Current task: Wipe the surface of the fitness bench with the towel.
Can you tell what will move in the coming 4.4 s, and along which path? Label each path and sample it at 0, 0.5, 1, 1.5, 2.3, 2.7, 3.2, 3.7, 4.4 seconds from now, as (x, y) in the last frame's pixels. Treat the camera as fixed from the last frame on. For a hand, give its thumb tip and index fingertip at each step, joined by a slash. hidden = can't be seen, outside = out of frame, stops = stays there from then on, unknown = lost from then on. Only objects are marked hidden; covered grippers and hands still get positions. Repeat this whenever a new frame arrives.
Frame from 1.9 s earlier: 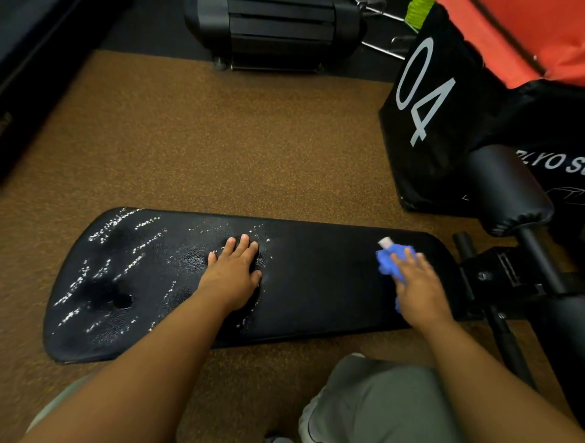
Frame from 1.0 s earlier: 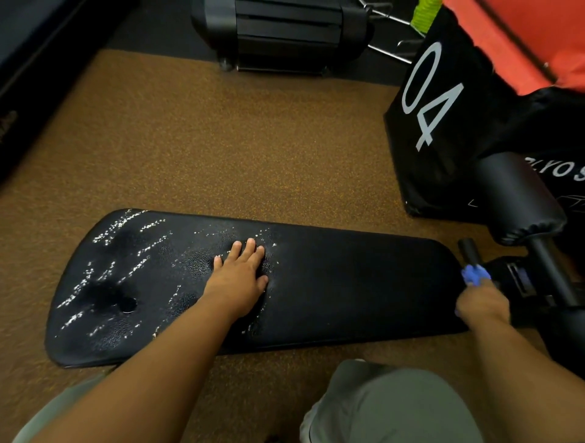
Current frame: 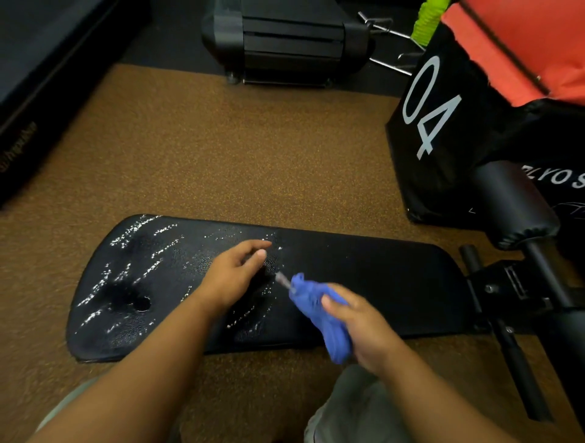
blue towel: (320, 313) (287, 260) (262, 242) (258, 232) (273, 247) (259, 247) (250, 254) (261, 284) (245, 323)
left hand: (270, 253)/(274, 243) (284, 245)/(282, 235) (297, 277)/(274, 236) (273, 245)/(273, 220) (264, 264)/(284, 249) (252, 267)/(271, 250) (243, 275)/(261, 250) (257, 316)/(274, 303) (233, 361)/(256, 346)
right hand: (317, 303)/(306, 288) (301, 252)/(300, 242) (314, 261)/(315, 242) (314, 261)/(315, 242) (314, 264)/(314, 246) (314, 264)/(315, 245) (313, 263)/(314, 244) (313, 263)/(314, 244) (298, 279)/(305, 255)

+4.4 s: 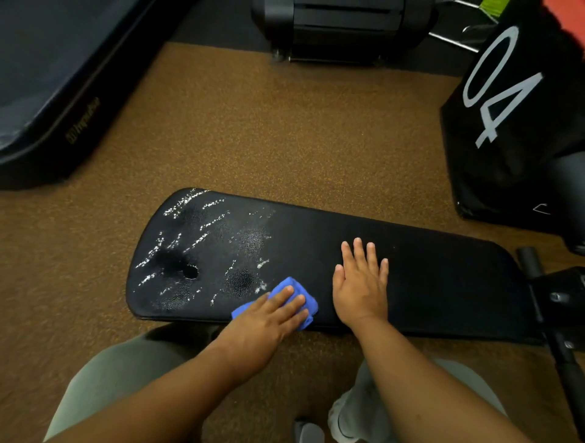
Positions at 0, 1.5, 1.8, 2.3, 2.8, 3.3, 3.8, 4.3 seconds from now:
blue towel: (285, 301) (250, 199) (253, 200) (252, 199) (237, 213) (244, 231) (264, 258) (246, 273)
left hand: (273, 335)/(295, 324) (253, 212)/(263, 189) (254, 214)/(268, 193) (256, 210)/(268, 190) (239, 227)/(252, 202) (247, 249)/(261, 224) (261, 277)/(282, 252) (233, 307)/(254, 292)
right hand: (341, 264)/(349, 240) (308, 249)/(315, 226) stops

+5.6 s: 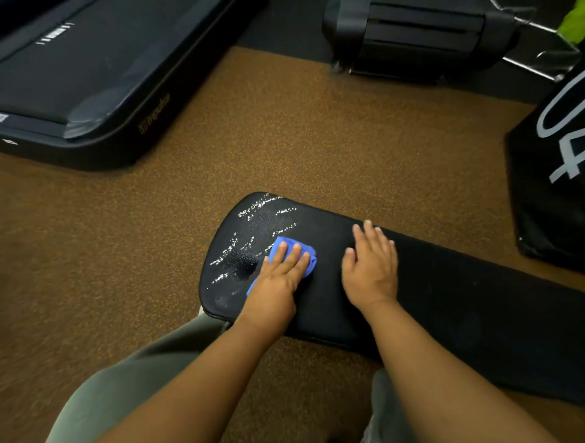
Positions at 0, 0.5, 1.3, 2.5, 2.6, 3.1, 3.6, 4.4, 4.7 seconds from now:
blue towel: (291, 258) (305, 207) (277, 198) (278, 251) (262, 242) (248, 239) (262, 279) (261, 248) (276, 212)
left hand: (282, 283)/(305, 246) (306, 222)/(323, 200) (282, 213)/(293, 191) (267, 279)/(288, 267) (248, 267)/(273, 254) (245, 262)/(267, 231) (250, 315)/(279, 288) (217, 245)/(216, 221) (216, 250)/(211, 232)
right hand: (351, 248)/(359, 224) (329, 250)/(340, 227) (328, 249)/(340, 224) (328, 248)/(340, 224) (328, 248)/(340, 223) (328, 249)/(340, 224) (328, 249)/(340, 224) (229, 271)/(243, 238) (264, 230)/(259, 206)

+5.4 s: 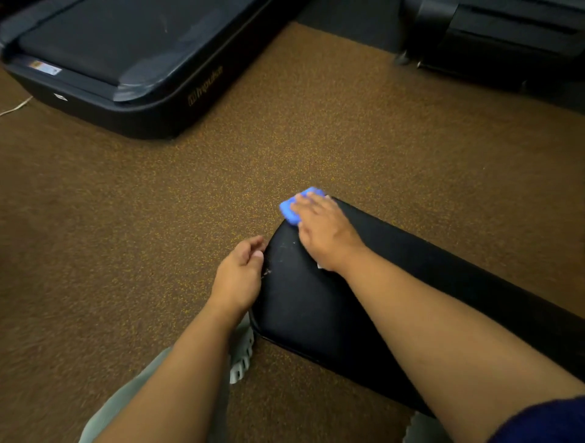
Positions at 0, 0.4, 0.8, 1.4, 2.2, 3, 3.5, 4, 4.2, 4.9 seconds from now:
blue towel: (302, 206) (273, 234) (275, 229) (255, 262) (272, 288) (342, 263) (319, 190) (248, 301) (271, 322) (506, 440)
left hand: (258, 253)/(264, 237) (249, 248)/(258, 239) (238, 246)/(247, 238) (237, 245)/(246, 240) (246, 247)/(257, 244) (262, 246)/(268, 242) (252, 240)/(256, 232) (227, 231)/(236, 220) (245, 245)/(251, 237) (402, 307)/(405, 285)
right hand: (303, 223)/(296, 203) (277, 255)/(266, 236) (282, 248)/(273, 226) (261, 289)/(247, 276) (290, 314)/(271, 295) (358, 282)/(340, 267) (329, 193)/(322, 186) (235, 322)/(238, 316) (271, 379)/(263, 373) outside

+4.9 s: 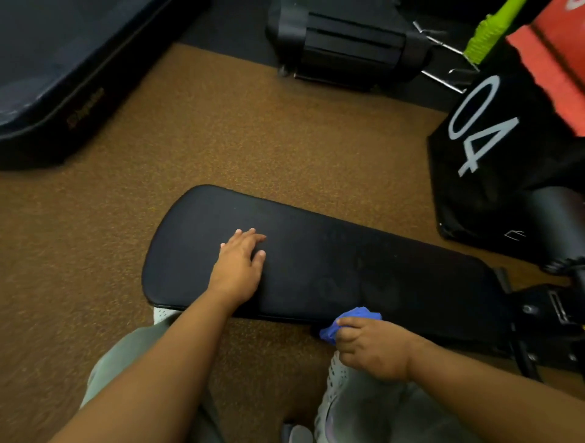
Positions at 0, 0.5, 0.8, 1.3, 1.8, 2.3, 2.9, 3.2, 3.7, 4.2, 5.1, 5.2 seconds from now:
blue towel: (351, 323) (281, 259) (347, 266) (516, 309) (346, 230) (224, 193) (380, 214) (305, 217) (406, 241) (428, 248) (354, 284) (342, 293)
left hand: (261, 250)/(264, 235) (258, 242)/(264, 227) (277, 249)/(282, 234) (286, 248)/(288, 230) (254, 231)/(256, 211) (212, 214)/(212, 192) (278, 237)/(275, 216) (269, 236)/(271, 216) (289, 242)/(297, 225) (298, 247)/(310, 229) (336, 258)/(341, 240) (338, 258)/(343, 239)
right hand: (354, 361)/(347, 361) (264, 289)/(260, 265) (346, 292)/(336, 263) (510, 317)/(528, 311) (331, 255)/(333, 231) (217, 210)/(209, 196) (391, 212)/(395, 190) (287, 235)/(292, 219) (404, 256)/(398, 241) (426, 257)/(433, 240) (340, 302)/(337, 279) (330, 319)/(322, 296)

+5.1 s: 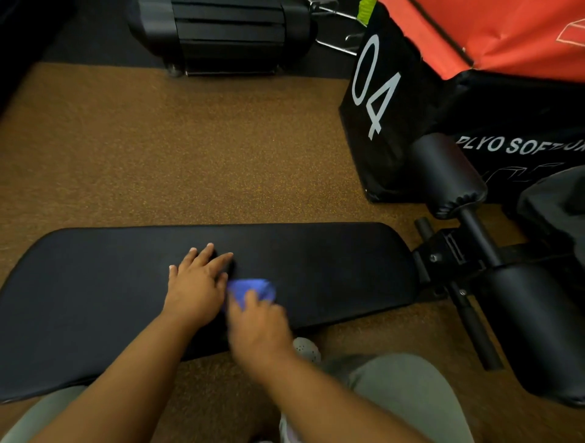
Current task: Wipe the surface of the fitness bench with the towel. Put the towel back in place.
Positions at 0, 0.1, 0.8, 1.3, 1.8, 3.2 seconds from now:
blue towel: (250, 292) (237, 308) (338, 253) (423, 275) (417, 264) outside
left hand: (225, 271)/(230, 248) (227, 270)/(231, 247) (239, 268)/(245, 247) (259, 265)/(266, 240) (378, 263)/(365, 229) (547, 351)/(552, 313)
right hand: (237, 318)/(231, 294) (227, 342)/(213, 319) (328, 263)/(334, 246) (424, 291)/(427, 277) (448, 256)/(421, 243) outside

